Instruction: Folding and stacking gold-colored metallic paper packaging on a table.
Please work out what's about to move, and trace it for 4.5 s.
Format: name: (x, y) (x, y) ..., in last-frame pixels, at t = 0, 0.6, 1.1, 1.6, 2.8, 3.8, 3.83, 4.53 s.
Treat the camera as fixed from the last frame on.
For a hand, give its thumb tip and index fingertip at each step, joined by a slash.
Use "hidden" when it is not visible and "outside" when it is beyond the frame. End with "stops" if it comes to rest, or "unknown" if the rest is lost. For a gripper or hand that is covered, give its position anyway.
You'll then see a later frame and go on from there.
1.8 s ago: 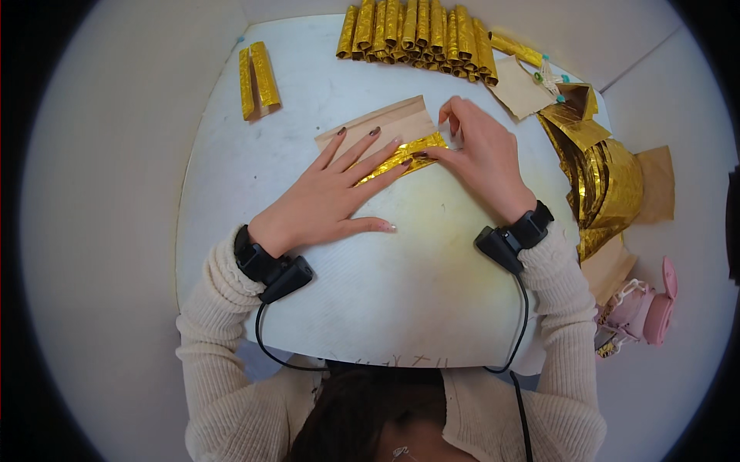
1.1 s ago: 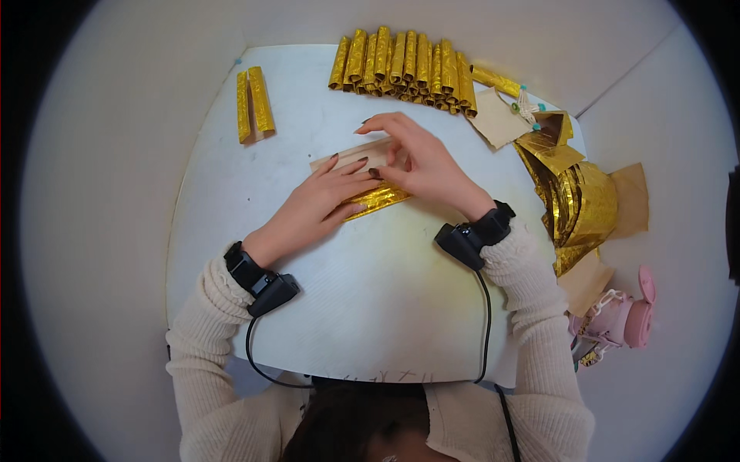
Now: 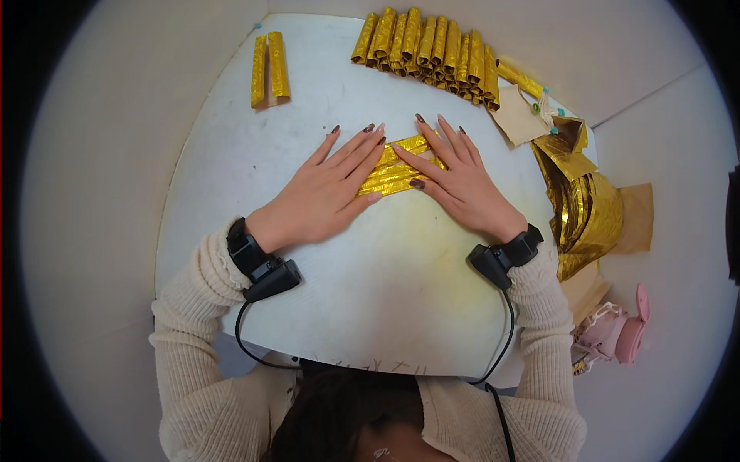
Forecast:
gold foil paper sheet: (392, 166) (389, 171) (388, 188) (389, 164) (387, 194) (386, 212) (385, 214) (372, 217)
left hand: (369, 191)/(380, 143) (369, 192)/(385, 138) (379, 180)/(392, 165) (367, 158)/(384, 143) (367, 166)/(370, 151) (367, 161)/(377, 153) (369, 162)/(380, 157) (366, 157)/(366, 161)
right hand: (421, 181)/(403, 151) (421, 172)/(427, 127) (425, 160)/(419, 142) (422, 139)/(417, 117) (413, 163)/(405, 139) (423, 167)/(408, 156) (422, 168)/(407, 157) (410, 168)/(399, 162)

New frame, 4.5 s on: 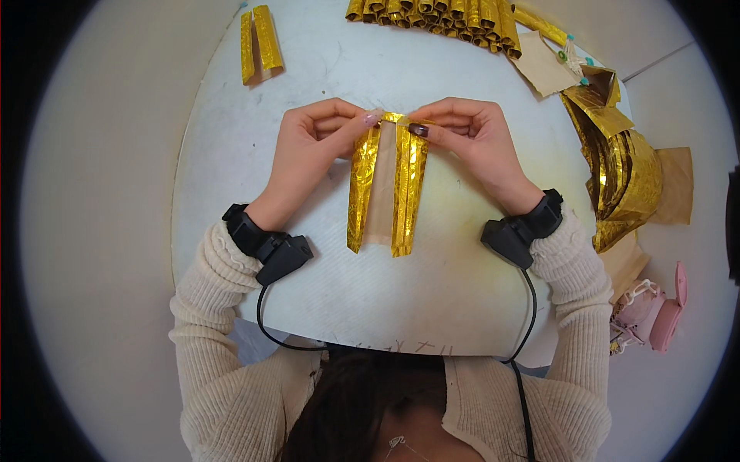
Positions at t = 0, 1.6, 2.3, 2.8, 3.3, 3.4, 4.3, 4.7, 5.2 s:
gold foil paper sheet: (386, 185) (390, 144) (375, 117) (376, 116) (393, 124) (390, 120) (383, 115) (382, 117) (383, 126)
left hand: (371, 119)/(374, 123) (372, 148)/(382, 86) (360, 121)/(358, 65) (361, 121)/(357, 65) (374, 132)/(372, 72) (374, 131)/(370, 70) (362, 109)/(342, 43) (360, 109)/(337, 48) (375, 126)/(346, 44)
right hand: (425, 127)/(411, 121) (420, 204)/(397, 208) (432, 153)/(418, 145) (424, 161)/(398, 131) (413, 191)/(404, 184) (409, 188)/(403, 181) (408, 179)/(412, 167) (406, 182)/(411, 172) (407, 186)/(409, 178)

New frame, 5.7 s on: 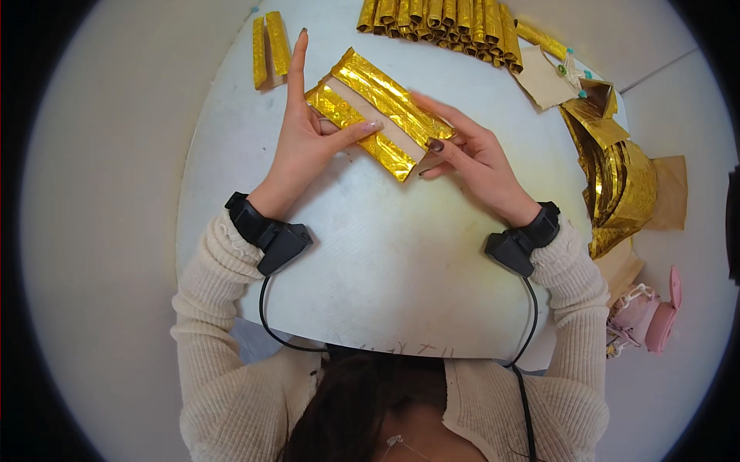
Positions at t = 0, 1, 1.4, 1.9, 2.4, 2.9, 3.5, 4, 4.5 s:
gold foil paper sheet: (378, 114) (398, 117) (405, 115) (400, 114) (400, 120) (399, 127) stops
left hand: (374, 127)/(313, 38) (351, 97)/(341, 82) (345, 97)/(351, 90) (341, 95)/(346, 78) (340, 100)/(354, 83) (333, 109)/(347, 104) (341, 106)/(354, 104) stops
right hand: (431, 148)/(418, 104) (452, 122)/(475, 125) (460, 117)/(467, 109) (460, 113)/(452, 98) (463, 118)/(445, 103) (465, 123)/(445, 116) (447, 124)/(440, 96) (447, 126)/(445, 110) (445, 127)/(443, 116)

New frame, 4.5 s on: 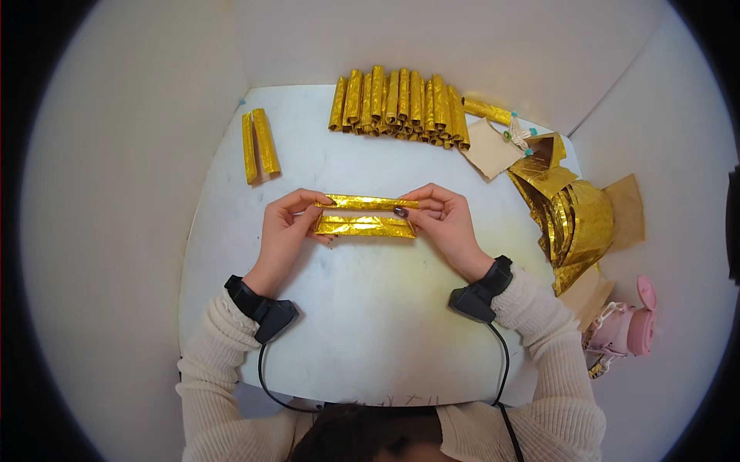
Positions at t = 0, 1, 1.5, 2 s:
left hand: (320, 204)/(330, 203) (317, 205)/(329, 200) (325, 203)/(331, 177) (322, 204)/(325, 176)

